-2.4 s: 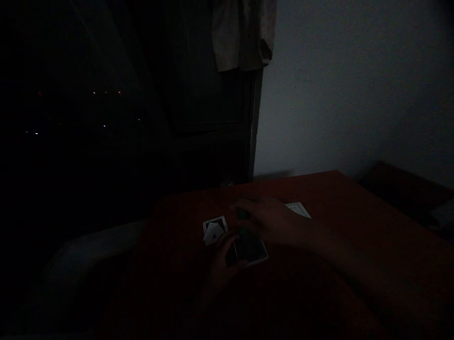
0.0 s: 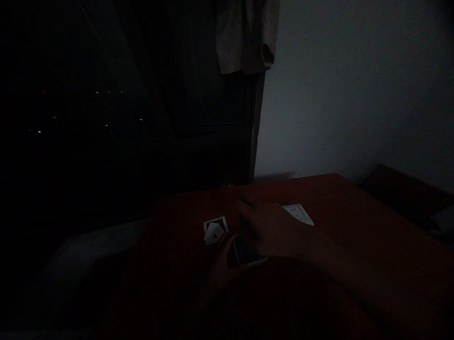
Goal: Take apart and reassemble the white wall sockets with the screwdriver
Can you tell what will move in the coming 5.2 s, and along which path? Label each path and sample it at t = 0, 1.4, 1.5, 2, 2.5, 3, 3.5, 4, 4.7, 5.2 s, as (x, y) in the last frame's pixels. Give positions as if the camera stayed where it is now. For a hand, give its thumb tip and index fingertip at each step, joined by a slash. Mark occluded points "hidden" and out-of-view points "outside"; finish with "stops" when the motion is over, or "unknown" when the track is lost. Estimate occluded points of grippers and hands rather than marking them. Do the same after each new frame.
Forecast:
green-handled screwdriver: (243, 228) (242, 225) (244, 224) (248, 224) (274, 230) (277, 239) (274, 236) (270, 235) (267, 235) (264, 236)
white rocker switch plate: (213, 233) (213, 233) (213, 233) (213, 233) (215, 233) (215, 232) (253, 242) stops
left hand: (246, 265)/(237, 234) (247, 265)/(238, 233) (247, 266)/(238, 233) (247, 266)/(239, 233) (207, 243)/(220, 221) (212, 244)/(219, 221) (256, 257)/(256, 230) (245, 241)/(246, 227) (252, 244)/(253, 232) (252, 242)/(250, 231)
right hand: (243, 232)/(234, 213) (238, 226)/(240, 215) (235, 221)/(244, 214) (237, 219)/(252, 215) (284, 230)/(277, 239) (278, 239)/(272, 246) (264, 244)/(267, 251) (258, 239)/(261, 244) (258, 240)/(262, 241) (258, 241)/(257, 233)

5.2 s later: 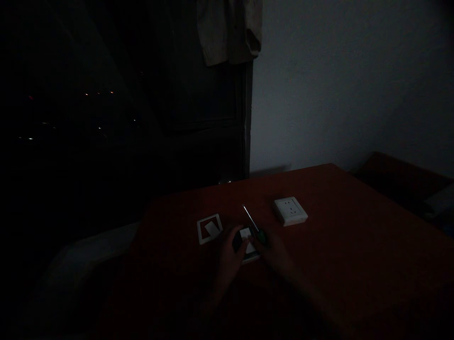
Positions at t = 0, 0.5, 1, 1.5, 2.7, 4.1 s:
green-handled screwdriver: (258, 232) (259, 231) (266, 231) (266, 230) (260, 229) (268, 227)
white rocker switch plate: (212, 229) (212, 229) (212, 229) (217, 229) (239, 243) (239, 244)
left hand: (246, 239)/(244, 228) (248, 238)/(243, 225) (216, 234)/(216, 219) (221, 237)/(221, 219) (231, 242)/(228, 227) (215, 233)/(209, 220)
right hand: (252, 237)/(251, 230) (251, 236)/(251, 235) (255, 234)/(256, 234) (256, 234)/(254, 233) (250, 234)/(254, 232) (259, 231)/(261, 237)

